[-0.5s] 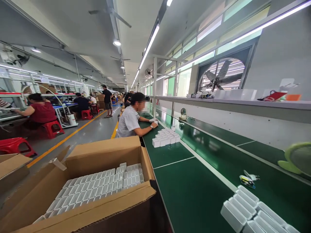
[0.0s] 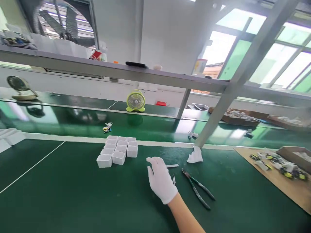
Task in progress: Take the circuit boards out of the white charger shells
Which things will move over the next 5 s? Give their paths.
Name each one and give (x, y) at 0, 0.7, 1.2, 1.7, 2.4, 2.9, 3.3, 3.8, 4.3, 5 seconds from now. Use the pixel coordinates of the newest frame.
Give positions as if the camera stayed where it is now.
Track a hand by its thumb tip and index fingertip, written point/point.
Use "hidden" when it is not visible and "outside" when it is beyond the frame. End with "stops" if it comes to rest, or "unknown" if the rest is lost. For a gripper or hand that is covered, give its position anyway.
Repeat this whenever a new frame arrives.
white charger shell: (119, 158) (121, 160) (139, 168) (142, 167) (140, 168) (142, 172) (143, 168) (138, 163) (138, 169) (144, 172)
circuit board with plug cap: (193, 136) (193, 136) (193, 136) (193, 136) (193, 136) (193, 136) (147, 131) (154, 155) (147, 155) (164, 171)
right hand: (151, 167)/(146, 160) (153, 166)/(149, 159) (155, 164)/(152, 157) (150, 168)/(146, 163) (152, 167)/(148, 160) (153, 156)/(150, 149) (141, 135)/(143, 133) (149, 139)/(153, 142) (146, 164)/(154, 162) (162, 181)/(157, 158)

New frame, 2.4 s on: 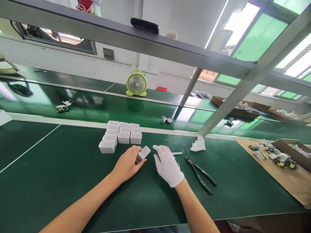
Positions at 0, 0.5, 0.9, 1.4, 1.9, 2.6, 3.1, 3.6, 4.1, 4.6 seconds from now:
white charger shell: (143, 154) (146, 158) (146, 155) (141, 149) (141, 154) (149, 159) (150, 172) (150, 173) (150, 174) (146, 171)
circuit board with plug cap: (167, 120) (167, 120) (152, 118) (160, 143) (152, 142) (169, 161) (158, 165) (153, 167) (153, 168) (152, 163)
left hand: (144, 158)/(142, 153) (146, 167)/(145, 148) (140, 162)/(145, 146) (141, 155)/(140, 142) (141, 164)/(140, 153) (146, 167)/(147, 150) (145, 176)/(150, 152) (145, 176)/(151, 153) (145, 177)/(151, 153) (143, 172)/(151, 153)
right hand: (157, 154)/(153, 147) (157, 143)/(154, 136) (144, 121)/(146, 119) (153, 126)/(157, 129) (150, 151)/(158, 149) (177, 173)/(167, 148) (161, 184)/(165, 152) (155, 182)/(162, 154) (156, 181)/(161, 155) (151, 178)/(156, 152)

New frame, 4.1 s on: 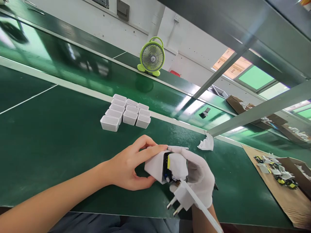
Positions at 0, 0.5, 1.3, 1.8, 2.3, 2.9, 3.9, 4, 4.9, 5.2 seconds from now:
white charger shell: (156, 166) (154, 161) (154, 150) (147, 152) (146, 151) (145, 152) (148, 150) (156, 148) (168, 148) (148, 150)
circuit board with plug cap: (177, 173) (179, 171) (154, 142) (153, 144) (150, 144) (151, 148) (154, 144) (165, 139) (183, 146) (152, 144)
left hand: (152, 170)/(169, 147) (150, 164)/(166, 146) (152, 145)/(152, 130) (153, 141)/(151, 138) (153, 148)/(150, 140) (147, 144)/(146, 119) (142, 143)/(145, 126) (151, 158)/(154, 131) (149, 158)/(155, 136) (139, 141)/(145, 130)
right hand: (167, 181)/(184, 154) (161, 174)/(175, 147) (145, 153)/(151, 137) (147, 153)/(149, 146) (149, 152)/(145, 151) (151, 154)/(147, 152) (153, 152)/(153, 146) (160, 149)/(163, 142) (166, 150)/(167, 147) (155, 150)/(152, 146)

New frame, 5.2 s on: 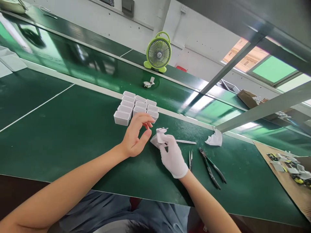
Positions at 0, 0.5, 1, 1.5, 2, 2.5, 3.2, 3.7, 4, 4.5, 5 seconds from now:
white charger shell: (157, 141) (173, 132) (173, 139) (172, 142) (172, 146) (172, 148) (171, 149) (171, 149) (171, 151) (171, 144) (177, 104)
circuit board with plug cap: (162, 135) (183, 131) (181, 127) (169, 128) (162, 148) (160, 153) (160, 159) (158, 160) (156, 150) (161, 141) (181, 98)
left hand: (151, 131)/(157, 121) (150, 130)/(157, 122) (168, 156)/(172, 127) (169, 158)/(173, 132) (168, 166)/(170, 137) (166, 179)/(169, 141) (167, 184)/(172, 146) (165, 183)/(169, 148) (163, 174)/(167, 138) (166, 152)/(166, 132) (152, 127)/(155, 119)
right hand: (164, 142)/(162, 137) (169, 138)/(169, 132) (177, 138)/(175, 128) (175, 140)/(167, 129) (169, 150)/(172, 141) (170, 152)/(174, 145) (172, 154)/(177, 148) (169, 155)/(171, 155) (168, 156)/(172, 159) (164, 147)/(168, 135) (178, 97)/(180, 100)

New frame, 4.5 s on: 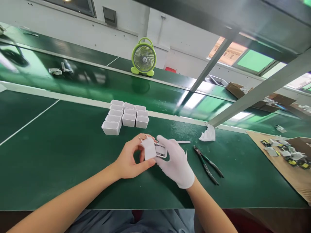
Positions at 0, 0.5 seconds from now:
white charger shell: (160, 150) (166, 108)
circuit board with plug cap: (150, 148) (168, 101)
left hand: (154, 159)/(154, 139) (141, 135)/(144, 127)
right hand: (156, 153)/(157, 141) (165, 101)/(167, 104)

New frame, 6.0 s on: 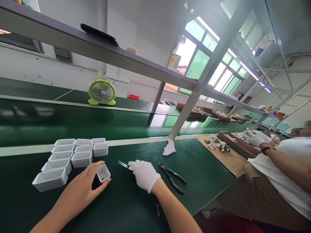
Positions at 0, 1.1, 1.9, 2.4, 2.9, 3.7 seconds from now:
white charger shell: (103, 173) (103, 177) (108, 181) (108, 180) (109, 181) (106, 178)
metal tweezers: (126, 166) (125, 170) (129, 175) (129, 175) (129, 175) hidden
circuit board with plug cap: hidden (156, 134) (156, 134) (147, 131) (128, 155) (46, 194)
left hand: (108, 178)/(104, 163) (107, 183)/(106, 165) (110, 185)/(111, 167) (110, 185)/(112, 168) (112, 190)/(110, 169) (108, 177)/(109, 168)
right hand: (137, 174)/(133, 168) (134, 168)/(128, 166) (145, 143)/(147, 140) (154, 127)/(156, 127) (144, 146)/(146, 142) (138, 165)/(125, 162)

